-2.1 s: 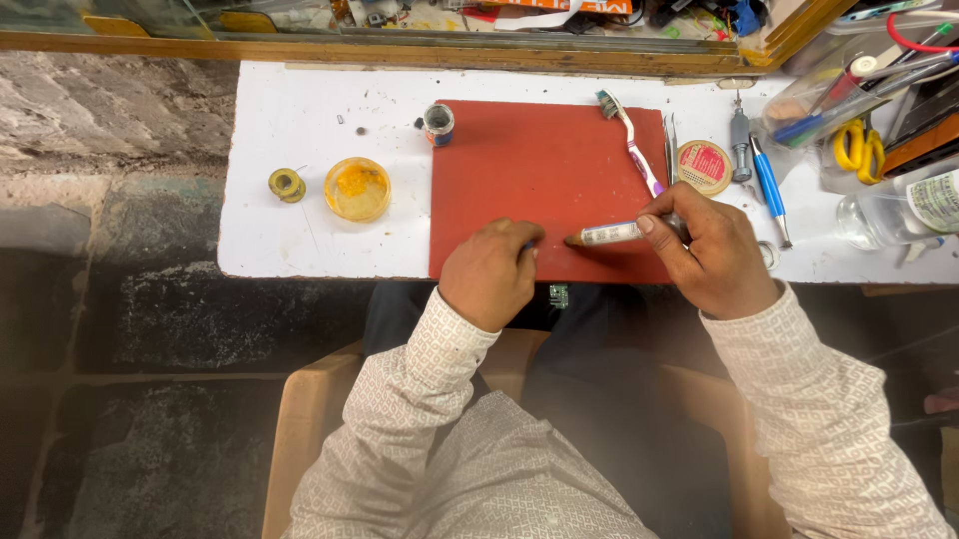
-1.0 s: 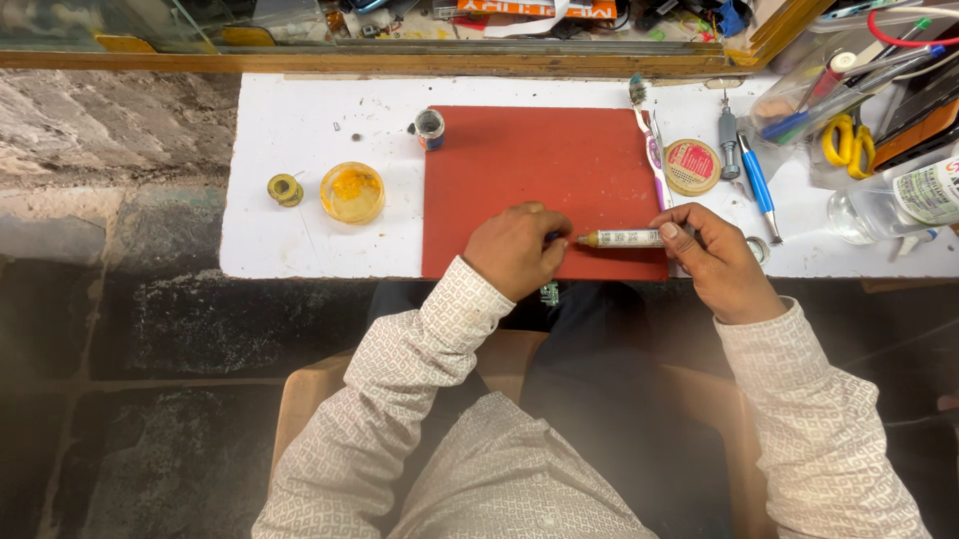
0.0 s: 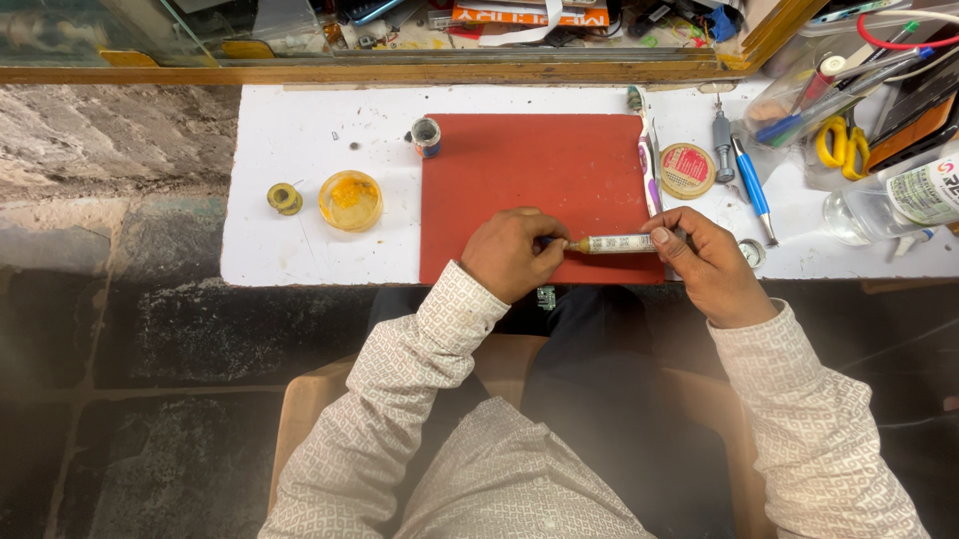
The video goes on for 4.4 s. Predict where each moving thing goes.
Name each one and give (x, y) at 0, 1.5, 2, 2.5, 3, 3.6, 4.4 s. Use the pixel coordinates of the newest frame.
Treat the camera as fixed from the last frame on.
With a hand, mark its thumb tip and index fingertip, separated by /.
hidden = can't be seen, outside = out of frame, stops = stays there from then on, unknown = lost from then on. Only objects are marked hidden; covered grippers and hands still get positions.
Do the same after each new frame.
flux syringe with blue label: (619, 244) (608, 205) stops
small blue cap: hidden hidden hidden (525, 235) (524, 238) (522, 243) (498, 254)
left hand: (563, 244)/(565, 240) (529, 228)/(533, 236) (529, 231)/(543, 233) (544, 238)/(538, 221) (552, 242)/(545, 229) (539, 237)/(536, 225) (516, 247)/(514, 237)
right hand: (658, 234)/(645, 236) (621, 222)/(634, 203) (584, 257)/(587, 238) (576, 242)/(567, 233) (573, 248)/(566, 239) (571, 245)/(563, 239) (587, 239)/(578, 239)

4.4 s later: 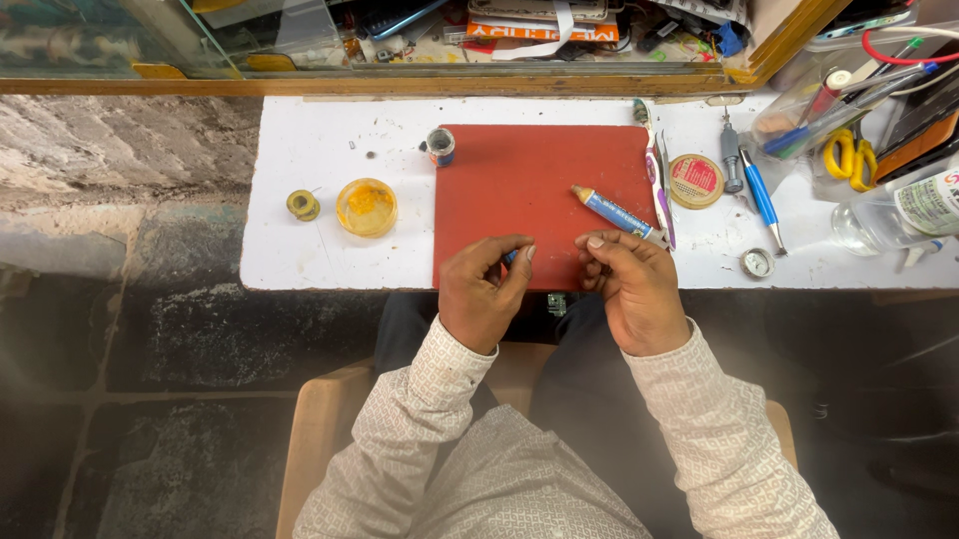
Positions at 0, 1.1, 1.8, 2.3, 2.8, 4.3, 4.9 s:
small blue cap: (511, 258) (520, 262) (537, 292) (548, 283) (537, 272) hidden hidden
left hand: (528, 251)/(527, 241) (536, 256)/(536, 247) (555, 291)/(557, 282) (565, 277)/(565, 262) (552, 269)/(554, 260) (544, 266)/(562, 271) (530, 285)/(544, 285)
right hand: (598, 243)/(588, 243) (607, 246)/(594, 242) (611, 274)/(599, 267) (601, 280)/(582, 265) (595, 289)/(576, 266) (576, 265)/(576, 257) (600, 283)/(590, 279)

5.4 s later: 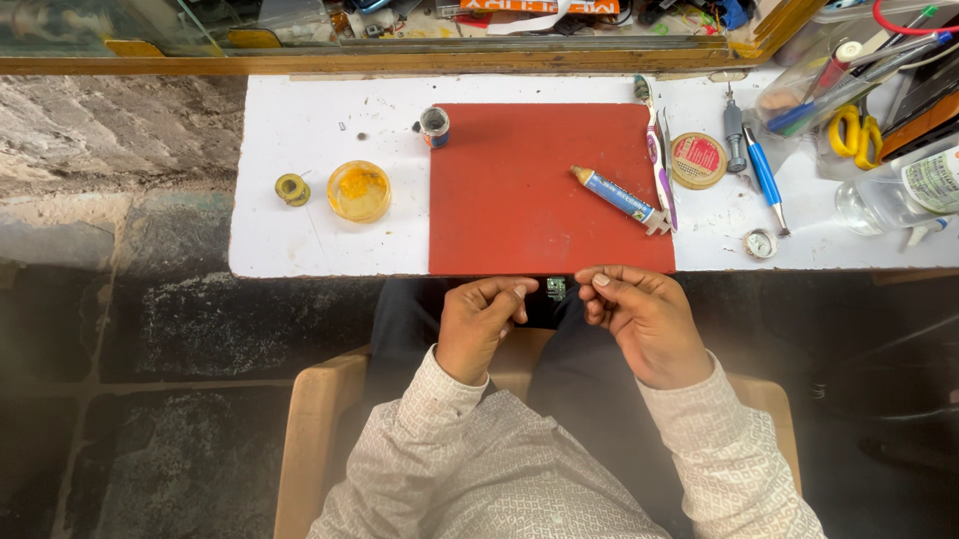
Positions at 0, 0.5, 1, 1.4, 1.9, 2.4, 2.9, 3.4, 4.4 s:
small blue cap: hidden hidden hidden hidden hidden hidden (516, 279) (496, 222) (484, 187)
left hand: (520, 288)/(535, 287) (523, 290)/(536, 290) (531, 293)/(545, 291) (540, 293)/(551, 297) (541, 295)/(551, 297) (543, 291)/(552, 295) (537, 272)/(531, 265) (512, 222)/(501, 211) (495, 222)/(494, 187)
right hand: (603, 282)/(586, 280) (605, 281)/(589, 280) (577, 290)/(576, 283) (581, 288)/(570, 279) (579, 295)/(574, 283) (574, 286)/(581, 276) (586, 250)/(603, 250) (572, 244)/(595, 237) (601, 275)/(580, 255)

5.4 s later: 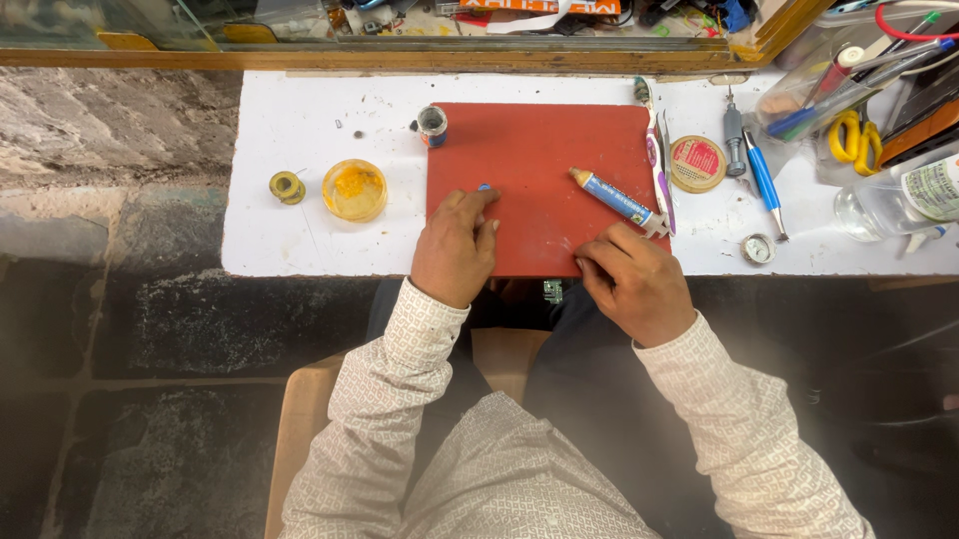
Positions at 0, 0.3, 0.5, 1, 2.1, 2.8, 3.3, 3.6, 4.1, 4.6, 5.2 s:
left hand: (493, 225)/(494, 194) (492, 226)/(493, 195) (492, 227)/(493, 195) (493, 226)/(493, 196) (493, 227)/(493, 201) (494, 228)/(494, 202) (514, 227)/(513, 209) (572, 237)/(576, 223) (560, 234)/(575, 228) (547, 228)/(564, 232) (535, 224)/(556, 225)
right hand: (585, 261)/(583, 257) (581, 245)/(583, 243) (587, 242)/(584, 239) (626, 232)/(606, 235) (595, 232)/(576, 227) (588, 250)/(570, 235) (637, 226)/(617, 222) (624, 221)/(606, 218) (597, 237)/(583, 224) (604, 246)/(587, 228) (717, 187)/(721, 170)

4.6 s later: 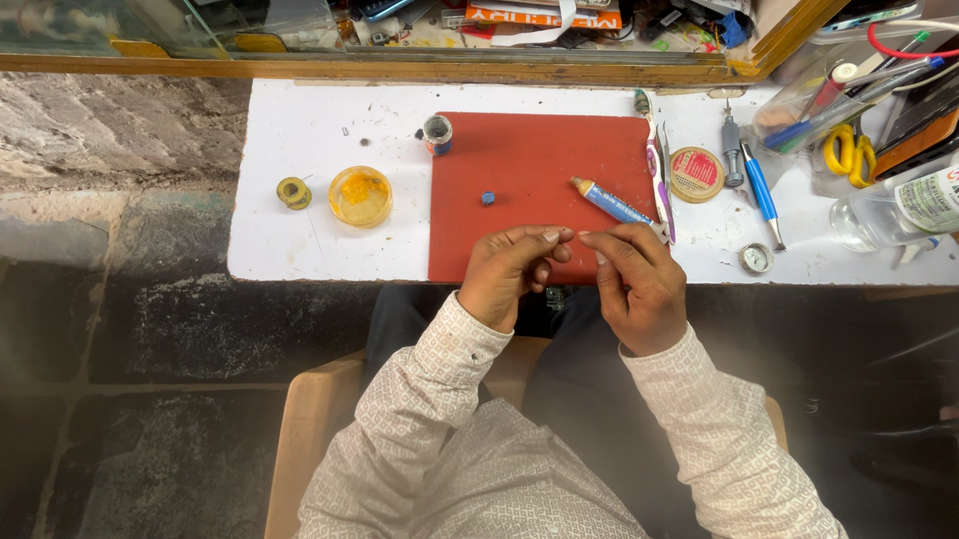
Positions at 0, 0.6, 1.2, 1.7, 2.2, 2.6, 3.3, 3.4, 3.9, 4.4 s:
curved metal tweezers: (665, 157) (665, 157) (665, 157) (663, 146) (699, 133) (649, 225) (697, 277) (698, 277) (683, 285) (675, 282)
left hand: (549, 233)/(566, 237) (538, 229)/(558, 230) (534, 229)/(554, 226) (528, 228)/(548, 226) (532, 228)/(549, 231) (531, 226)/(547, 238) (508, 232)/(522, 241) stops
right hand: (605, 250)/(589, 233) (715, 195)/(719, 178) (747, 196)/(755, 193) (659, 160)/(671, 157) (701, 146)/(704, 143) (662, 235)/(657, 223) (699, 296)/(697, 274) (701, 299)/(700, 278) (685, 308)/(686, 285) (677, 307)/(679, 284)

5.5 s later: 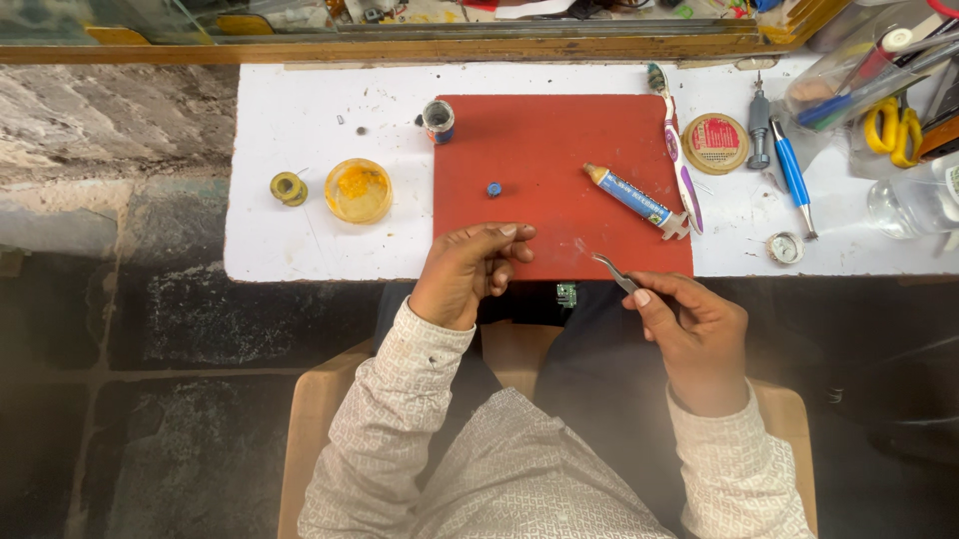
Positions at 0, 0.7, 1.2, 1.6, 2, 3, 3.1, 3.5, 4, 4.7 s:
flux syringe with blue label: (635, 199) (635, 199) (635, 199) (635, 199) (635, 199) (635, 199) (635, 199) (629, 199) (638, 151) (637, 132)
curved metal tweezers: (623, 280) (608, 276) (608, 277) (611, 276) (612, 270) (649, 240) (677, 231) (679, 214) (686, 145) (698, 106)
left hand: (505, 229)/(526, 235) (506, 226)/(523, 242) (519, 218)/(525, 234) (526, 221)/(528, 236) (539, 231)/(542, 244) (535, 237)/(538, 245) (529, 243)/(532, 249) (491, 261)/(499, 265) (489, 272)/(496, 278) (492, 278)/(498, 281)
right hand: (640, 295)/(634, 276) (626, 294)/(621, 272) (623, 300)/(621, 276) (627, 301)/(626, 277) (628, 290)/(629, 265) (663, 255)/(665, 237) (682, 243)/(685, 223) (650, 225)/(676, 202) (671, 159)/(674, 138) (671, 127)/(668, 121)

